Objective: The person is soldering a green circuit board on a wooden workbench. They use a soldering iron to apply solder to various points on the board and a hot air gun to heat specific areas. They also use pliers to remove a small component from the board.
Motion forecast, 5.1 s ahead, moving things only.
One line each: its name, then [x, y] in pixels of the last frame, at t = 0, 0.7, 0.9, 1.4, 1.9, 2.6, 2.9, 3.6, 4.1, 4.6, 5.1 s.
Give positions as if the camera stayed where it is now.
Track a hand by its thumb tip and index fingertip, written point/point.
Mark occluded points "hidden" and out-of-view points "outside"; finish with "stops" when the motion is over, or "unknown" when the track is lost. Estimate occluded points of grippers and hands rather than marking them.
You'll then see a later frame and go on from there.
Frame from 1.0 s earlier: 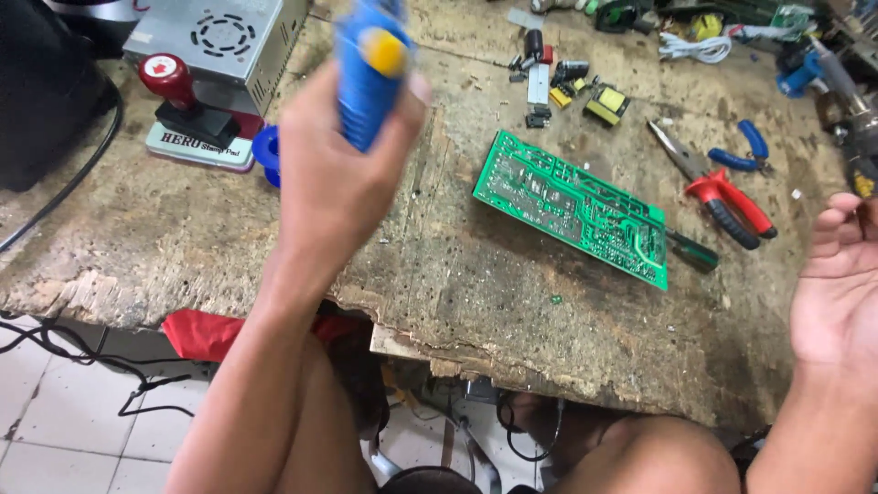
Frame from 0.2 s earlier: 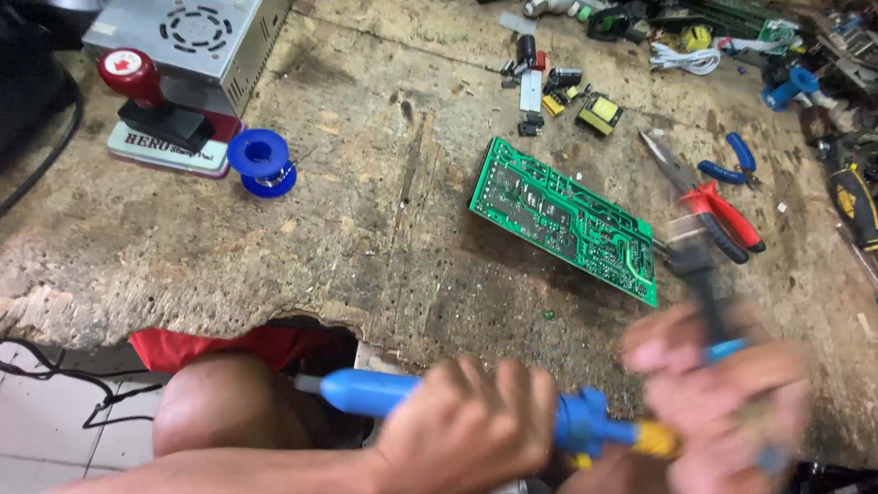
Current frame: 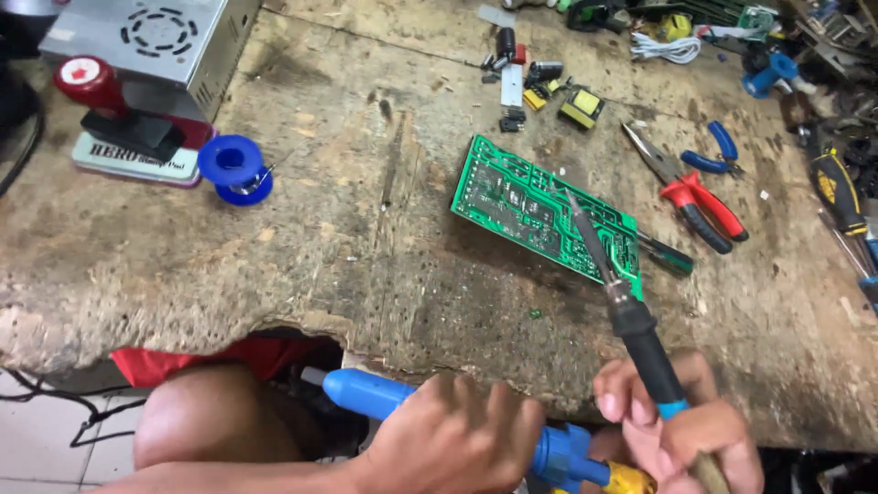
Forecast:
blue desoldering pump: [473, 428] [469, 74] [443, 76] [439, 100] [449, 113] [449, 114] [447, 112] [426, 110] [412, 109] [410, 114] [405, 114]
black-handled soldering iron: [645, 350] [875, 178] [787, 199] [646, 233] [626, 258] [608, 256] [615, 257] [612, 256] [615, 257] [616, 262] [613, 264]
green circuit board: [546, 215] [546, 215] [563, 228] [555, 252] [558, 250] [551, 248] stops
left hand: [521, 406]/[504, 430] [396, 9]/[492, 85] [412, 70]/[473, 108] [411, 94]/[454, 129] [424, 84]/[460, 121] [423, 88]/[459, 120] [420, 88]/[457, 130] [423, 90]/[457, 125] [426, 91]/[458, 129] [421, 94]/[452, 134] [414, 92]/[449, 133]
right hand: [675, 470]/[671, 461] outside/[863, 265] [835, 333]/[848, 315] [706, 239]/[702, 223] [675, 264]/[677, 254] [656, 262]/[657, 255] [664, 265]/[664, 255] [663, 262]/[663, 252] [666, 265]/[667, 252] [666, 273]/[667, 260] [661, 280]/[664, 266]

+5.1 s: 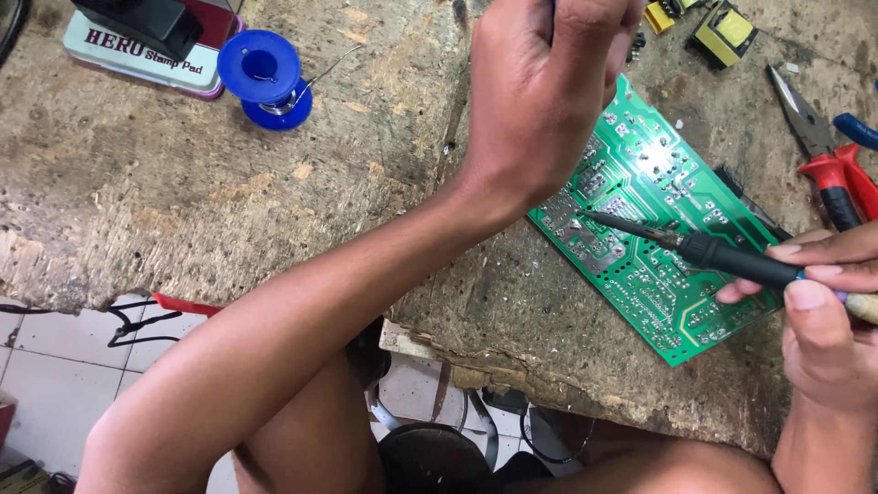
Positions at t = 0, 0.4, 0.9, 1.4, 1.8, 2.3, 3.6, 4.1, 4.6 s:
blue desoldering pump: [554, 11] [575, 13] [601, 16] [599, 23] [598, 12] [619, 24] outside outside [633, 302]
black-handled soldering iron: [734, 259] [735, 258] [737, 256] [735, 256] [731, 264] [733, 261] [841, 244] hidden hidden
left hand: outside/[609, 54] outside/[613, 42] outside/[610, 38] outside/[575, 72] outside/[616, 21] outside/[636, 27] unknown
right hand: [805, 294]/[814, 275] [804, 289]/[815, 270] [808, 287]/[817, 271] [806, 285]/[815, 270] [799, 289]/[809, 277] [791, 287]/[804, 274] outside unknown

